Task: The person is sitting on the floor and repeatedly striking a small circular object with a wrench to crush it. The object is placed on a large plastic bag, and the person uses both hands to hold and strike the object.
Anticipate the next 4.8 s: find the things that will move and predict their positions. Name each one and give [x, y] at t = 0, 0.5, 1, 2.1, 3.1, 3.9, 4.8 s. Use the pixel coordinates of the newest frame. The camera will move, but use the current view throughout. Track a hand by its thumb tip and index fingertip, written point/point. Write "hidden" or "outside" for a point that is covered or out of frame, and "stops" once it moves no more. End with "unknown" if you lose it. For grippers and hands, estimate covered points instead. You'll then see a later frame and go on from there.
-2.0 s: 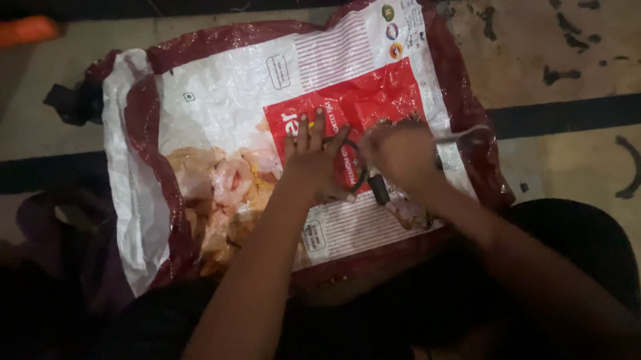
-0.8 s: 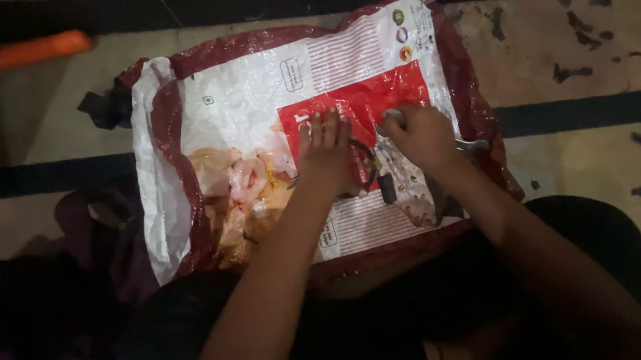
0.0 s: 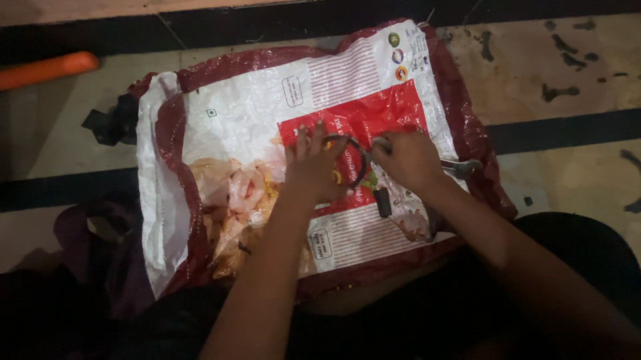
metal open-ended wrench: [425, 158] [426, 148] [417, 145] [413, 130] [379, 128] [376, 129] [389, 104]
right hand: [374, 148]/[382, 145] [362, 146]/[376, 138] [367, 135]/[374, 137] [420, 87]/[425, 105] [359, 115]/[369, 132] [356, 115]/[360, 135] [356, 115]/[366, 138]

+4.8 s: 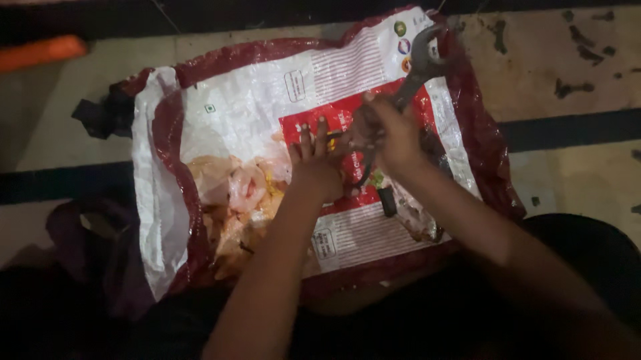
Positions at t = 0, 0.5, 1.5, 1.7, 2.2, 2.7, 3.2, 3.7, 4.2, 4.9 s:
metal open-ended wrench: [401, 98] [394, 113] [431, 87] [440, 84] [434, 87] [416, 108] [387, 117] [402, 113] [424, 92] [383, 111]
left hand: [357, 194]/[351, 138] [357, 194]/[349, 136] [361, 205]/[360, 129] [356, 204]/[357, 137] [354, 183]/[371, 148] [358, 194]/[350, 129] [358, 199]/[350, 129] [359, 197]/[350, 130] [359, 199]/[352, 133] [358, 189]/[346, 137]
right hand: [366, 110]/[375, 134] [359, 112]/[369, 130] [402, 81]/[412, 112] [409, 75]/[419, 110] [403, 76]/[415, 111] [381, 105]/[390, 134] [371, 104]/[379, 124] [374, 99]/[381, 129] [388, 105]/[392, 131] [356, 120]/[361, 136]

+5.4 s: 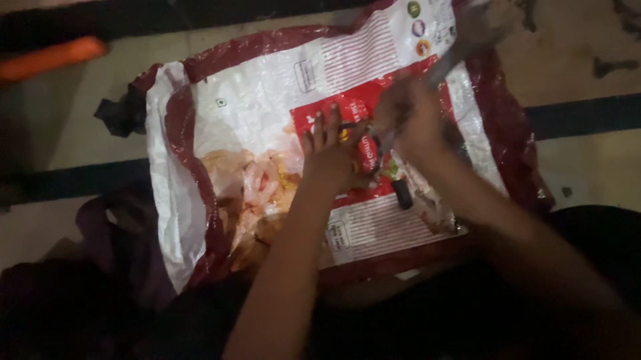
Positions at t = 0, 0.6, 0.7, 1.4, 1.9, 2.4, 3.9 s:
metal open-ended wrench: [429, 80] [408, 87] [431, 71] [412, 91] [427, 87] [407, 102] [403, 88]
right hand: [396, 79]/[401, 108] [377, 80]/[389, 108] [385, 89]/[394, 119] [380, 87]/[391, 108] [391, 95]/[391, 110] [388, 85]/[396, 109] [390, 76]/[394, 103]

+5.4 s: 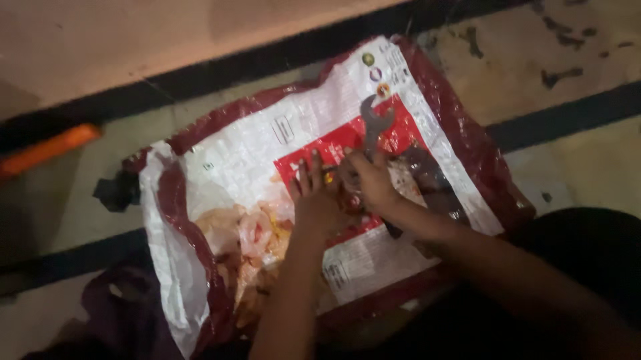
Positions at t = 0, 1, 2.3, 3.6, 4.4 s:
metal open-ended wrench: [370, 152] [372, 140] [398, 111] stops
black ring: [340, 191] [341, 184] [344, 189] [342, 188] [329, 180]
left hand: [364, 222]/[340, 163] [366, 219]/[344, 154] [368, 215]/[347, 147] [359, 202]/[332, 147] [358, 201]/[301, 142]
right hand: [354, 134]/[360, 153] [355, 131]/[367, 151] [360, 113]/[364, 142] [369, 102]/[383, 130] [375, 100]/[386, 126]

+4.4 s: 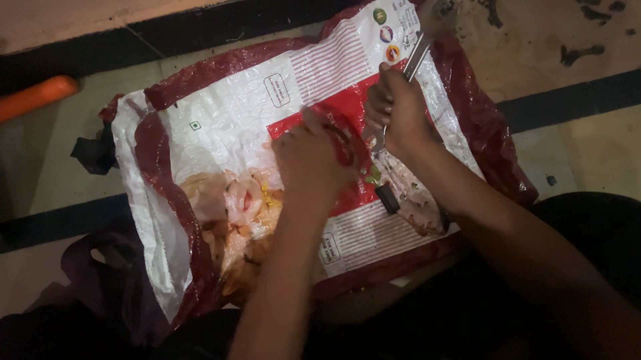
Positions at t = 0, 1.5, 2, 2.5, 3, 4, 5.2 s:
black ring: [330, 152] [323, 158] [322, 162] [331, 162] [328, 166] [331, 164] [338, 170]
left hand: [359, 176]/[302, 110] [357, 171]/[293, 124] [322, 181]/[290, 135] [318, 163]/[303, 136] [302, 153]/[301, 128] [315, 160]/[315, 127] [347, 178]/[326, 139]

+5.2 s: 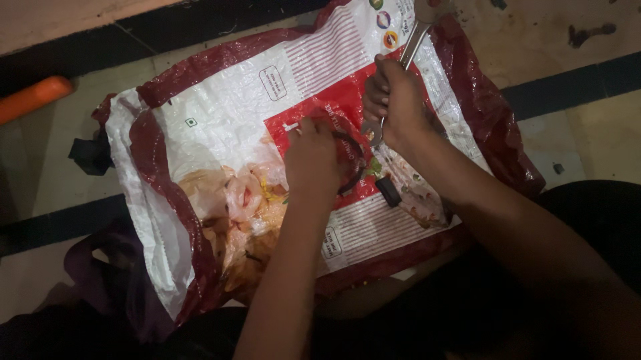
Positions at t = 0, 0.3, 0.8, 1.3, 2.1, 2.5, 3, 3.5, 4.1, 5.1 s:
metal open-ended wrench: [402, 68] [403, 67] [402, 68] [405, 68] [332, 157] [335, 163] [337, 167] [330, 165] [334, 166] [319, 170]
left hand: [345, 170]/[323, 131] [329, 151]/[328, 128] [352, 176]/[326, 118] [314, 186]/[292, 174] [308, 188]/[293, 178] [305, 185]/[293, 179] [312, 186]/[300, 181] [321, 175]/[303, 174] [314, 186]/[303, 178] [315, 179]/[314, 178]
right hand: [380, 58]/[392, 87] [380, 58]/[392, 87] [381, 58]/[391, 87] [386, 55]/[396, 85] [322, 180]/[317, 159] [333, 176]/[330, 170] [329, 185]/[331, 177] [329, 180]/[331, 176] [331, 187]/[331, 172] [321, 184]/[318, 175]

